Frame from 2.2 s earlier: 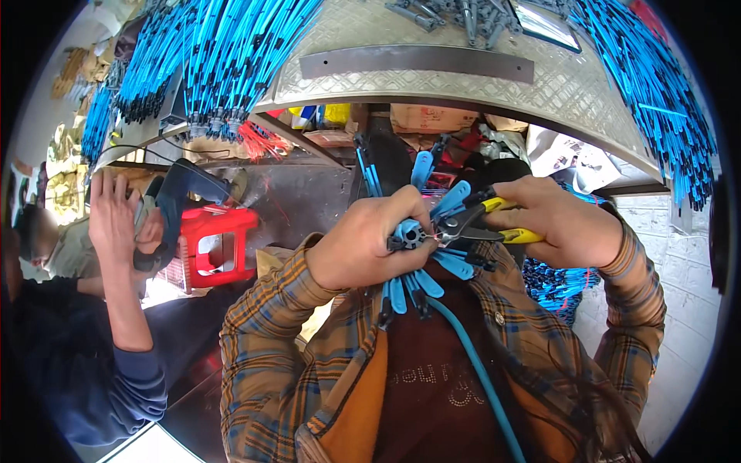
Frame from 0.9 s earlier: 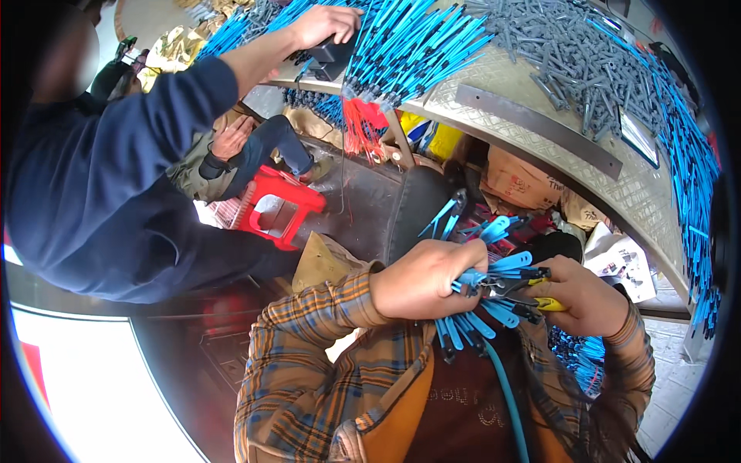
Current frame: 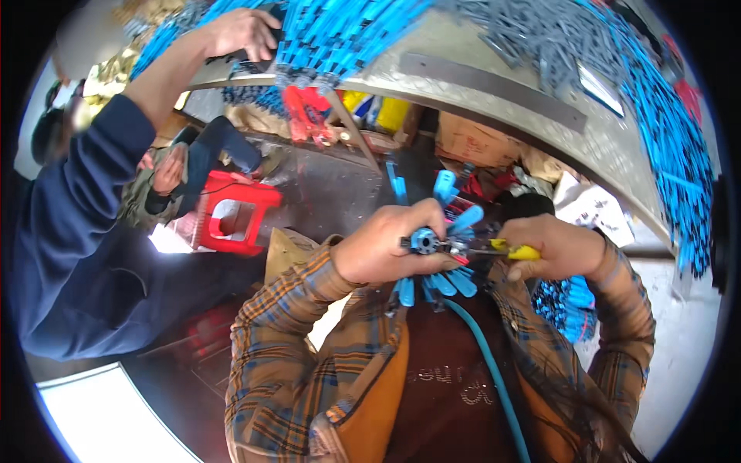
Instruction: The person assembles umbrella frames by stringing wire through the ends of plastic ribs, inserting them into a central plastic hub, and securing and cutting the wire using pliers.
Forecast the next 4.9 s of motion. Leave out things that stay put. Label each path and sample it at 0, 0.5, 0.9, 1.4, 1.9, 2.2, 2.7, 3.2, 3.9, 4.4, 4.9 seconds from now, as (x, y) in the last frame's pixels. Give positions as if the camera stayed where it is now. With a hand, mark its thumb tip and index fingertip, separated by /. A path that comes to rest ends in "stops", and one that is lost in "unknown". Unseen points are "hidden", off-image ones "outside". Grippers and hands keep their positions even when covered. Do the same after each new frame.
yellow-handled cutting pliers: (492, 249) (499, 211) (513, 217) (506, 217) (512, 233) (514, 257) (523, 253) (520, 250) (528, 234) (532, 267) (519, 268)
blue umbrella frame with hub: (428, 241) (444, 202) (461, 207) (453, 208) (454, 209) (463, 207) (473, 199) (471, 201) (472, 202) (483, 221) (474, 224)
left hand: (448, 260)/(435, 234) (460, 229)/(447, 203) (475, 237)/(463, 207) (469, 240)/(458, 208) (466, 235)/(456, 205) (473, 241)/(477, 208) (482, 236)/(487, 201) (483, 240)/(488, 205) (482, 241)/(485, 206) (490, 260)/(497, 226) (478, 258)/(489, 222)
right hand: (518, 285)/(508, 258) (539, 239)/(519, 209) (546, 245)/(524, 209) (544, 243)/(522, 216) (523, 264)/(517, 252) (513, 268)/(494, 263) (531, 272)/(506, 253) (532, 267)/(514, 236) (538, 240)/(524, 198) (538, 292)/(512, 280) (523, 289)/(505, 277)

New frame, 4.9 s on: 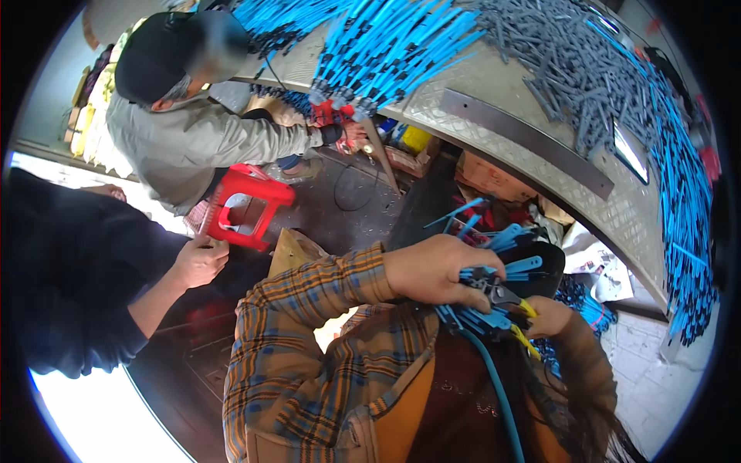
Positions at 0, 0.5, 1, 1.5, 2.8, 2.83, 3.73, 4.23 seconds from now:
yellow-handled cutting pliers: (516, 314) (554, 282) (549, 297) (558, 299) (507, 332) (508, 332) (503, 344) (533, 347)
blue umbrella frame with hub: (483, 277) (471, 258) (475, 262) (473, 268) (488, 261) (489, 260) (484, 256) (489, 261)
left hand: (481, 310)/(497, 276) (478, 294)/(492, 259) (475, 299)/(495, 266) (473, 303)/(497, 273) (485, 299)/(502, 275) (485, 300)/(502, 275) (480, 301)/(485, 275) (482, 299)/(500, 273)
right hand: (518, 335)/(502, 319) (519, 333)/(504, 303) (511, 319)/(497, 330) (516, 319)/(508, 328) (519, 312)/(513, 318) (518, 312)/(511, 318) (514, 314)/(510, 309) (524, 323)/(519, 316)

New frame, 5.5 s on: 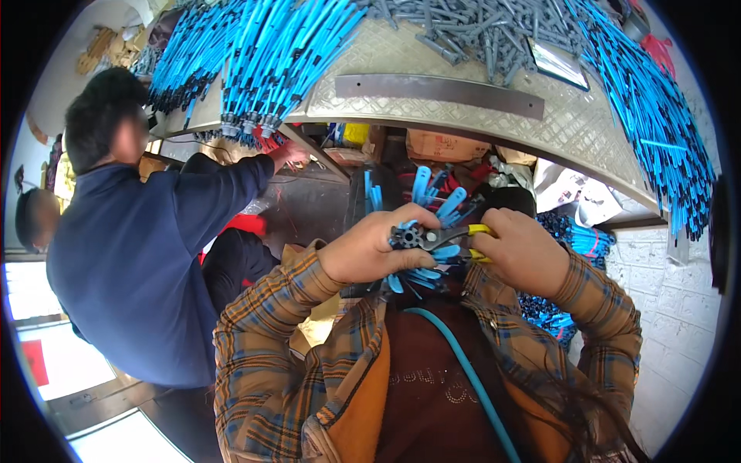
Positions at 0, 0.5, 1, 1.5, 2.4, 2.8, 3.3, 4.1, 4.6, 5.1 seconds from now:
yellow-handled cutting pliers: (461, 240) (617, 155) (610, 142) stops
blue umbrella frame with hub: (415, 234) (427, 214) (466, 190) (452, 188) (313, 37) (275, 57) (289, 52) stops
left hand: (429, 266)/(437, 226) (436, 251)/(436, 211) (456, 233)/(470, 200) (416, 199)/(415, 121) (252, 124)/(242, 108) (267, 112)/(250, 107) (265, 115)/(237, 113) (437, 95)/(429, 76) (432, 171)/(428, 144) (435, 172)/(432, 148)
right hand: (491, 261)/(484, 246) (617, 173)/(620, 160) (464, 245)/(444, 205) (405, 203)/(387, 198) (306, 2)/(303, 19) (309, 17)/(321, 31) (355, 28)/(355, 37) (568, 144)/(550, 133) (569, 137)/(549, 130) (560, 153)/(543, 152)

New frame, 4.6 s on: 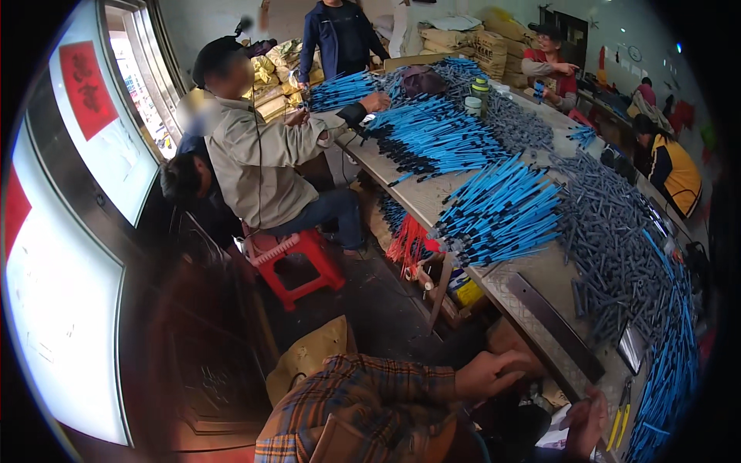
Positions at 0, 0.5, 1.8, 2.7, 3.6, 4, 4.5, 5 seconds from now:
bunch of blue umbrella ribs: hidden hidden (683, 302) (688, 262) (587, 315) (580, 342) (592, 330) (555, 378)
left hand: (519, 375)/(530, 358) (514, 374)/(525, 359) (489, 409)/(495, 402) (550, 354)/(563, 345) (595, 272)/(598, 271) (600, 312)/(586, 302) (596, 316)/(595, 312) (540, 360)/(533, 381)
right hand: (600, 398)/(592, 388) (586, 406)/(577, 400) (679, 321)/(680, 322) (690, 313)/(685, 311) (572, 385)/(567, 375) (565, 398)/(562, 393) (583, 403)/(587, 390) (657, 360)/(658, 358)

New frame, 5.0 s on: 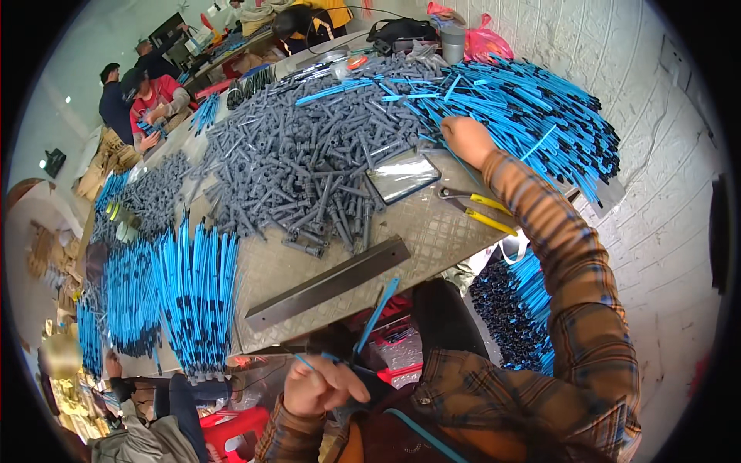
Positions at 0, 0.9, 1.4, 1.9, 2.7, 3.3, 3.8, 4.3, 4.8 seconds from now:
bunch of blue umbrella ribs: (351, 353) (329, 360) (325, 321) (315, 341) (349, 370) (346, 359) (295, 330) (308, 311) (329, 289)
blue folding umbrella rib: (438, 125) (423, 57) (311, 276) hidden hidden hidden hidden hidden hidden
blue folding umbrella rib: hidden hidden hidden hidden (466, 130) (455, 107) (354, 243) hidden hidden
left hand: (311, 378)/(338, 385) (322, 362)/(338, 341) (324, 300)/(320, 294) (300, 347)/(316, 350) (362, 377)/(382, 361) (353, 355)/(365, 328) (269, 304)/(275, 279) (276, 309)/(267, 284) (279, 305)/(275, 292)
right hand: (445, 132)/(444, 128) (457, 76)/(467, 79) (413, 289)/(391, 268) (432, 245)/(425, 238) (478, 145)/(482, 144) (481, 120)/(488, 122) (444, 252)/(429, 249) (396, 334)/(381, 299) (446, 304)/(421, 282)

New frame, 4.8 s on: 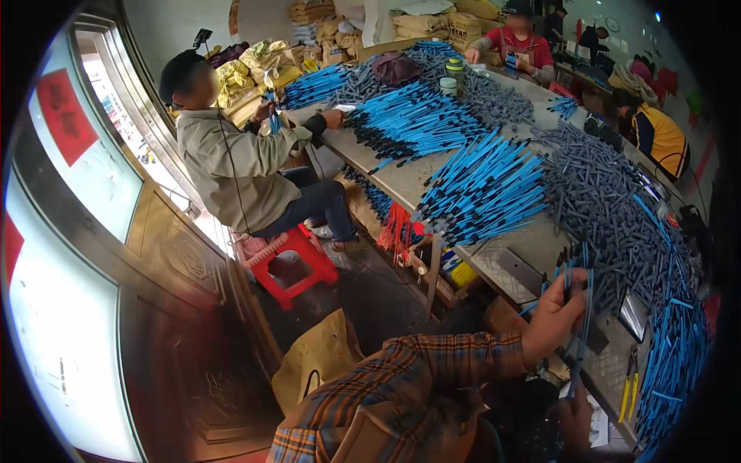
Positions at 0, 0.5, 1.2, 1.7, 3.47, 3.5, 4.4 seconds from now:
bunch of blue umbrella ribs: (575, 313) (552, 314) (541, 388) (515, 358) (561, 363) (562, 360) (563, 329)
blue folding umbrella rib: hidden hidden hidden hidden (664, 324) (663, 322) (679, 310)
left hand: (584, 286)/(586, 277) (573, 319)/(576, 321) (548, 414)/(550, 411) (533, 371)/(531, 377) (556, 355)/(563, 362) (555, 360)/(562, 368) (573, 321)/(584, 320)
right hand: (569, 404)/(576, 377) (654, 371)/(659, 372) (656, 380)/(662, 376) (627, 399)/(628, 392) (650, 348)/(650, 354) (651, 345)/(651, 352) (672, 339)/(675, 339)

